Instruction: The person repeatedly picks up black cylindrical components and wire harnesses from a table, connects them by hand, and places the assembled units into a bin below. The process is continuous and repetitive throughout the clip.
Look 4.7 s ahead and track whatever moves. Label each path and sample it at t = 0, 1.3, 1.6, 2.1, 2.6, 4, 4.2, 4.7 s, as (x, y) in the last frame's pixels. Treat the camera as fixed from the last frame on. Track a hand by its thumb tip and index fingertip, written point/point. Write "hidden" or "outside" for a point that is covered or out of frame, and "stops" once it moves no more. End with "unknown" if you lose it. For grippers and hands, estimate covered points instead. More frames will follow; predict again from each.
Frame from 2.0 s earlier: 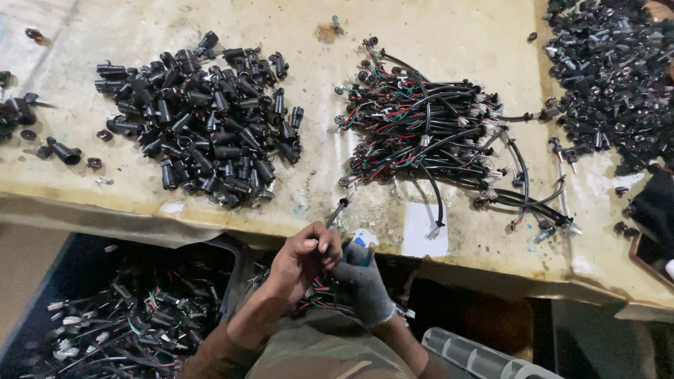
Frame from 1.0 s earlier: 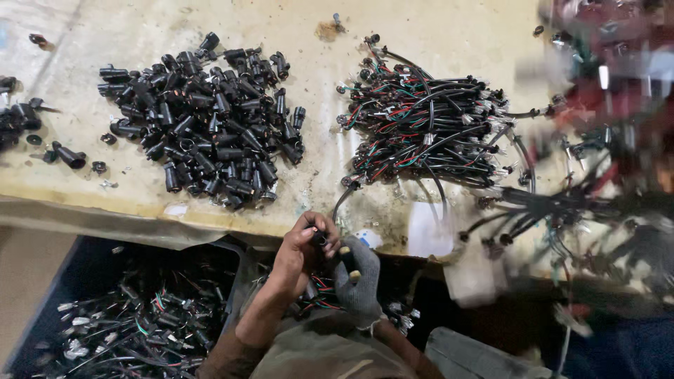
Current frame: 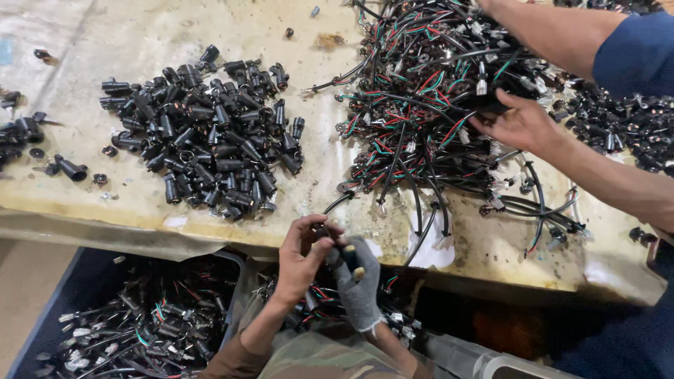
blue and yellow handled pliers: (352, 260) (354, 247) (352, 247) (400, 245) (349, 227) (350, 267) (343, 287) (357, 262)
black cylindrical lock barrel: (320, 234) (319, 227) (319, 232) (281, 219) (307, 257) (323, 266) (320, 294) (326, 273)
black wire harness: (331, 208) (329, 267) (323, 264) (344, 217) (340, 239) (321, 229) (330, 232) (325, 234)
left hand: (326, 236)/(324, 219) (322, 234)/(314, 219) (322, 238)/(315, 224) (284, 225)/(281, 200) (304, 245)/(316, 250) (330, 281)/(323, 266) (334, 314)/(343, 295) (336, 283)/(334, 265)
right hand: (334, 252)/(340, 243) (333, 245)/(325, 244) (336, 247)/(320, 248) (374, 233)/(366, 240) (349, 225)/(349, 213) (321, 267)/(330, 259) (331, 303)/(339, 284) (338, 269)/(346, 261)

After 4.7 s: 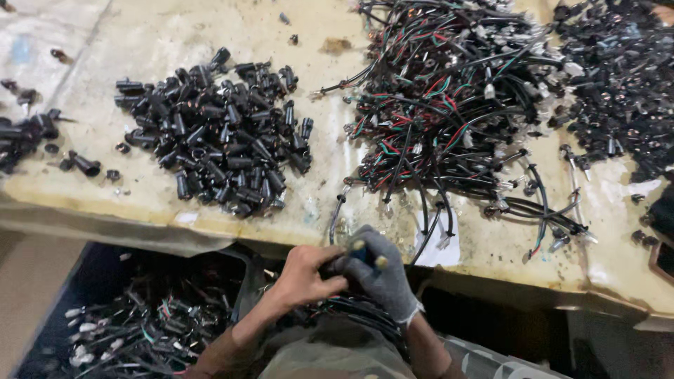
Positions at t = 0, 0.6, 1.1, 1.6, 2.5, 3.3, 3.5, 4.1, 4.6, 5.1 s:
blue and yellow handled pliers: (364, 256) (403, 229) (368, 258) (360, 246) (436, 294) (432, 226) (436, 198) (416, 176) (373, 150) (389, 192)
black cylindrical lock barrel: (333, 267) (327, 248) (328, 261) (321, 257) (359, 296) (295, 257) (299, 272) hidden hidden hidden
black wire harness: (333, 230) (348, 233) (338, 238) (331, 219) (369, 255) (343, 235) (354, 270) hidden hidden hidden
wire harness with black cap: hidden hidden hidden hidden hidden (446, 205) (426, 197) (367, 174) (356, 156) outside
left hand: (343, 278)/(341, 260) (341, 269)/(340, 251) (338, 282)/(337, 264) (330, 275)/(321, 257) (365, 312)/(358, 290) (322, 261)/(326, 250) (321, 289)/(329, 283) (306, 311)/(334, 297) (317, 312)/(329, 310) (324, 314)/(339, 296)
right hand: (346, 263)/(354, 255) (399, 218)/(384, 233) (343, 273)/(345, 253) (332, 259)/(336, 248) (454, 315)/(425, 294) (408, 230)/(431, 232) (410, 203)/(416, 205) (400, 187)/(419, 181) (362, 155)/(371, 144) (620, 94)/(640, 81)

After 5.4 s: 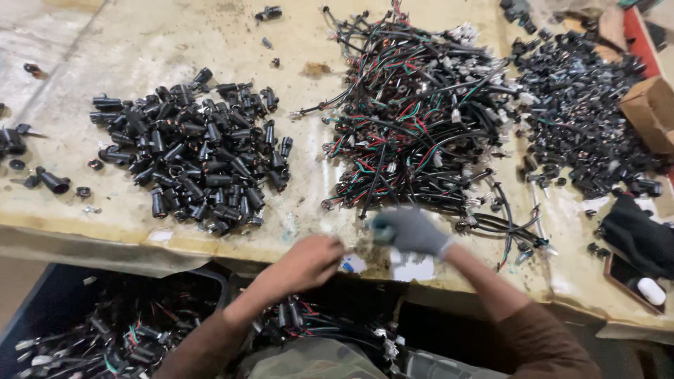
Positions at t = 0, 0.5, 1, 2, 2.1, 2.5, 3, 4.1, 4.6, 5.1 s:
blue and yellow handled pliers: (379, 228) (423, 206) (399, 161) (387, 209) (359, 231) (374, 182) (346, 187) (313, 214) (289, 240) (302, 290)
heap of wire harnesses: (419, 116) (430, 107) (434, 99) (414, 118) stops
black cylindrical lock barrel: hidden hidden hidden hidden hidden (283, 168) (277, 171) (257, 224) (241, 213) (265, 244)
left hand: (337, 267)/(346, 254) (423, 156)/(447, 144) (426, 95)/(439, 92) (296, 154)/(290, 129) (293, 162)/(298, 145) (297, 187)/(301, 169) (288, 181)/(273, 163) (237, 214)/(260, 218) (219, 201)/(242, 209) (252, 226)/(268, 241)
right hand: (380, 243)/(379, 227) (433, 214)/(435, 201) (405, 171)/(408, 161) (382, 219)/(397, 207) (359, 231)/(353, 217) (361, 187)/(368, 175) (326, 196)/(337, 180) (316, 222)/(318, 205) (272, 226)/(282, 220) (283, 270)/(293, 267)

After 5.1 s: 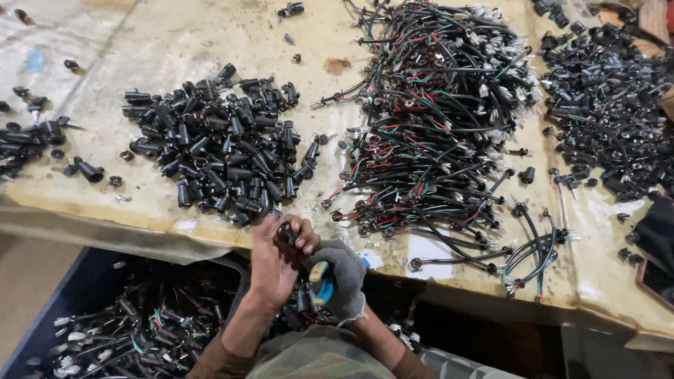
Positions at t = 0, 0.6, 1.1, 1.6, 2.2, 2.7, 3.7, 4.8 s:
blue and yellow handled pliers: (321, 282) (349, 254) (370, 229) (449, 200) (320, 223) (323, 221) (345, 252) (371, 207)
black cylindrical lock barrel: (288, 236) (306, 247) (277, 252) (318, 250) (291, 253) (309, 254) (311, 266) (281, 328)
black wire harness: hidden hidden hidden hidden hidden (366, 212) (323, 221) (339, 309)
left hand: (275, 217)/(290, 233) (306, 224)/(310, 238) (278, 236)/(283, 236) (315, 255)/(335, 245) (283, 247)/(295, 250) (305, 249)/(313, 253) (320, 288)/(325, 269) (309, 337)/(308, 328)
right hand: (304, 261)/(314, 258) (324, 253)/(337, 253) (351, 228)/(361, 220) (417, 189)/(428, 180) (332, 234)/(324, 211) (336, 229)/(330, 213) (317, 272)/(322, 256) (351, 206)/(352, 213)

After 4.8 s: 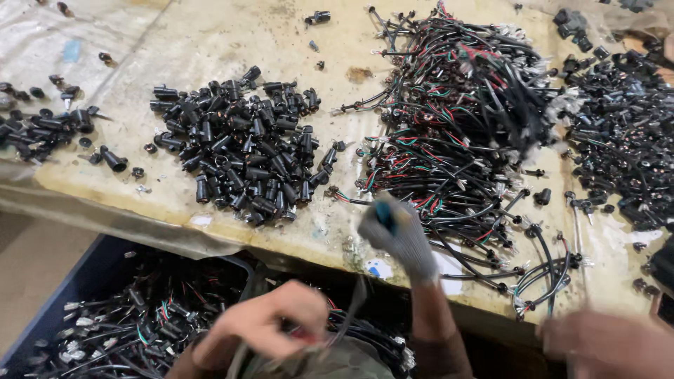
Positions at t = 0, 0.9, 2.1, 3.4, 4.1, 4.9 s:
blue and yellow handled pliers: (385, 214) (338, 228) (340, 225) (422, 282) (459, 219) (413, 151)
black cylindrical lock barrel: hidden (316, 148) (323, 222) (354, 316) (195, 220) hidden
black wire harness: hidden (399, 182) (376, 194) (374, 275) (244, 200) (357, 322)
left hand: (316, 340)/(316, 330) (332, 168)/(326, 163) (316, 212)/(328, 221) (364, 322)/(368, 304) (224, 214)/(227, 191) (318, 345)/(335, 340)
right hand: (365, 212)/(365, 219) (344, 239)/(344, 226) (343, 236)/(349, 225) (428, 303)/(400, 293) (442, 207)/(456, 208) (415, 156)/(428, 149)

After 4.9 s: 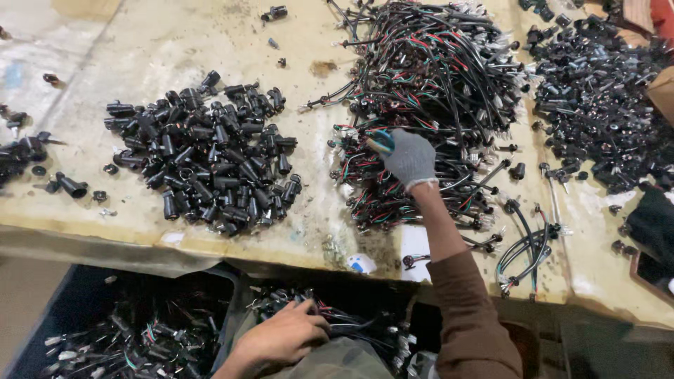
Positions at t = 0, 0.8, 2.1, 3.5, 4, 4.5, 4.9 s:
blue and yellow handled pliers: (381, 143) (483, 112) (306, 228) (343, 285) (339, 262) (390, 265) (396, 292)
black cylindrical lock barrel: hidden hidden (234, 241) (317, 299) (310, 283) (333, 310) (338, 303)
black wire harness: hidden hidden (280, 220) (261, 212) stops
black wire harness: hidden hidden hidden (316, 234) (323, 241) (333, 254) (337, 247)
left hand: (307, 349)/(324, 341) (297, 216)/(286, 200) (238, 237)/(239, 223) (324, 313)/(322, 295) (325, 292)/(318, 270) (345, 320)/(341, 297) (352, 314)/(348, 293)
right hand: (384, 149)/(396, 140) (447, 105)/(446, 111) (306, 234)/(304, 218) (327, 298)/(323, 279) (317, 269)/(322, 262) (408, 273)/(383, 280) (385, 299)/(372, 302)

